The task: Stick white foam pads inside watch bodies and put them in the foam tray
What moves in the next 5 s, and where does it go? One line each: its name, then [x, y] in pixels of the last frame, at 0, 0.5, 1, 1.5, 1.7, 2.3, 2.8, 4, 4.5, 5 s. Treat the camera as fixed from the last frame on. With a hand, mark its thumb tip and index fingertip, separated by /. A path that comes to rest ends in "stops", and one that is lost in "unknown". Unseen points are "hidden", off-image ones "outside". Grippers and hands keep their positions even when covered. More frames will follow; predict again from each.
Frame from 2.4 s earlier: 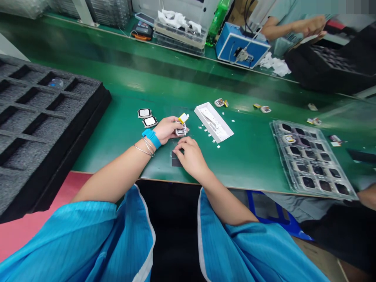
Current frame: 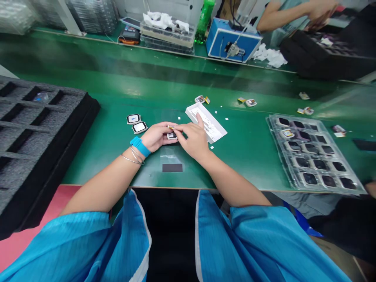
smartwatch body with yellow-edged battery: [172, 136] [174, 127] [172, 126] [47, 113] [49, 115] [52, 118] stops
smartwatch body with yellow-edged battery: [200, 99] [200, 99] [200, 99] [200, 99] [200, 99] [202, 93] [212, 76] [196, 116] [200, 117] [193, 121]
left hand: [174, 131]/[177, 126] [179, 129]/[179, 119] [179, 128]/[179, 118] [60, 116]/[47, 106] [99, 97]/[90, 90] [190, 100]/[186, 100] [190, 90]/[192, 84] [184, 132]/[178, 112] [186, 133]/[178, 113] [181, 135]/[180, 116]
right hand: [176, 130]/[171, 132] [174, 133]/[175, 119] [172, 133]/[177, 117] [184, 124]/[184, 115] [201, 111]/[202, 104] [215, 108]/[207, 104] [221, 106]/[213, 104] [179, 127]/[175, 128] [179, 127]/[176, 130] [207, 120]/[202, 124]

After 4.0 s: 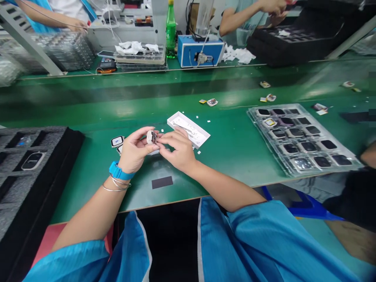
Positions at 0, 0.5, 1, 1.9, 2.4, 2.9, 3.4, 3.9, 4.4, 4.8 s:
smartwatch body with yellow-edged battery: [152, 137] [155, 137] [155, 140] [154, 143] [150, 142] [158, 148] [156, 153] [160, 170] [159, 169] [152, 156]
clear backing sheet with dark adhesive pads: [162, 181] [162, 181] [162, 181] [162, 181] [162, 181] [162, 181] [162, 181] [162, 181] [162, 181] [159, 169]
left hand: [161, 147]/[153, 129] [163, 148]/[153, 130] [162, 149]/[158, 131] [158, 145]/[161, 131] [154, 140]/[154, 127] [161, 145]/[163, 135] [162, 146]/[161, 142] [169, 169]/[171, 165] [167, 163]/[166, 160] [161, 150]/[160, 148]
right hand: [158, 142]/[155, 144] [159, 142]/[157, 145] [187, 128]/[183, 133] [158, 141]/[159, 131] [163, 137]/[164, 127] [163, 136]/[160, 129] [163, 139]/[158, 130] [173, 180]/[170, 178] [173, 175]/[171, 177] [169, 162]/[170, 165]

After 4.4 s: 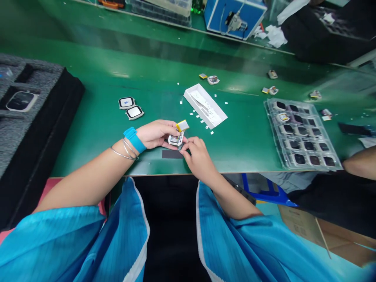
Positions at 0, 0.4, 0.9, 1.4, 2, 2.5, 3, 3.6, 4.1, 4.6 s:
smartwatch body with yellow-edged battery: [176, 139] [170, 125] [169, 123] [168, 123] [170, 123] [174, 121] [172, 114] [168, 112] outside outside
smartwatch body with yellow-edged battery: [213, 80] [213, 80] [213, 80] [213, 80] [213, 80] [213, 80] [213, 80] [213, 80] [202, 74] [189, 67]
clear backing sheet with dark adhesive pads: [172, 154] [171, 140] stops
left hand: [184, 135]/[181, 132] [176, 121]/[175, 118] [173, 117]/[171, 114] [173, 118]/[170, 115] [176, 118]/[173, 114] [179, 123]/[175, 115] [174, 114]/[177, 108] [179, 118]/[178, 108] [20, 123]/outside [12, 126]/outside
right hand: [182, 149]/[180, 151] [181, 136]/[182, 139] [174, 118]/[180, 117] [172, 123]/[178, 118] [173, 120]/[178, 109] [178, 112]/[177, 113] [174, 120]/[171, 120] [169, 123]/[168, 102] unknown

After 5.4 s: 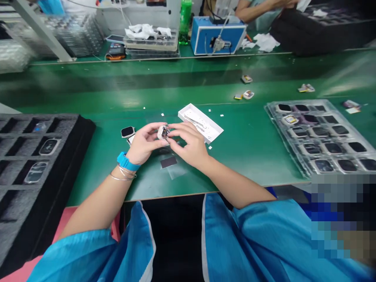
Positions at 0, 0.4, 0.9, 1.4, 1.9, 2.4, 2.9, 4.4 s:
smartwatch body with yellow-edged battery: [163, 132] [166, 134] [167, 134] [166, 133] [159, 132] [171, 143] [171, 142] [159, 154]
left hand: [169, 144]/[165, 126] [173, 147]/[164, 128] [174, 145]/[164, 127] [169, 140]/[163, 122] [159, 135]/[158, 122] [170, 141]/[175, 133] [170, 142]/[172, 130] [169, 147]/[170, 146]
right hand: [170, 137]/[168, 138] [171, 139]/[167, 142] [171, 138]/[167, 141] [184, 130]/[179, 131] [167, 146]/[165, 134] [175, 129]/[172, 122] [174, 129]/[172, 123] [176, 156]/[175, 159]

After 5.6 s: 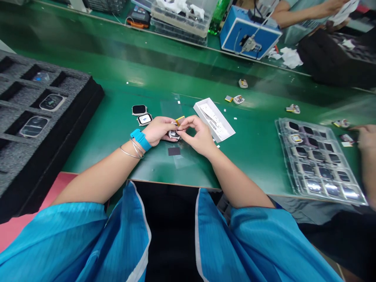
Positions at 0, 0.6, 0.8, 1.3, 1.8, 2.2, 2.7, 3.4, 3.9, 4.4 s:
smartwatch body with yellow-edged battery: [174, 133] [177, 132] [181, 131] [178, 126] [182, 124] [161, 116] [10, 154] [3, 158] stops
smartwatch body with yellow-edged battery: [239, 99] [239, 99] [239, 99] [239, 99] [239, 99] [229, 98] [225, 98] [218, 94] [201, 120] [211, 114]
left hand: [180, 129]/[180, 129] [182, 129]/[184, 126] [183, 132]/[187, 126] [177, 123]/[185, 119] [187, 127]/[188, 119] [162, 111]/[167, 102] [21, 155]/[8, 146] [177, 106]/[179, 100] [183, 121]/[187, 111] [191, 127]/[177, 103]
right hand: [179, 132]/[182, 127] [182, 123]/[184, 121] [185, 121]/[185, 123] [179, 129]/[175, 131] [178, 132]/[181, 115] [196, 107]/[199, 94] [219, 102]/[221, 100] [201, 110]/[209, 88] [183, 131]/[187, 121] [183, 123]/[181, 126]

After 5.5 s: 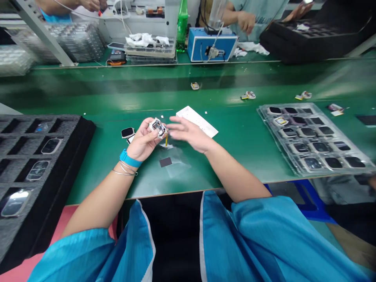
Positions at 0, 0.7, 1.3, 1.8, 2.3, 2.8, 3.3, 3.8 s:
smartwatch body with yellow-edged battery: [158, 128] [169, 138] [167, 141] [152, 154] [154, 157] [155, 145] [155, 145] [159, 145]
left hand: [159, 132]/[154, 122] [168, 137]/[166, 129] [171, 138]/[170, 134] [162, 147]/[164, 144] [165, 150]/[167, 148] [165, 139]/[162, 138] [166, 138]/[162, 138] [167, 139]/[165, 136]
right hand: [172, 133]/[170, 122] [171, 128]/[167, 120] [170, 131]/[163, 122] [171, 158]/[169, 159] [169, 157]/[169, 160] [167, 141]/[173, 140] [162, 142]/[165, 135] [164, 134]/[166, 130]

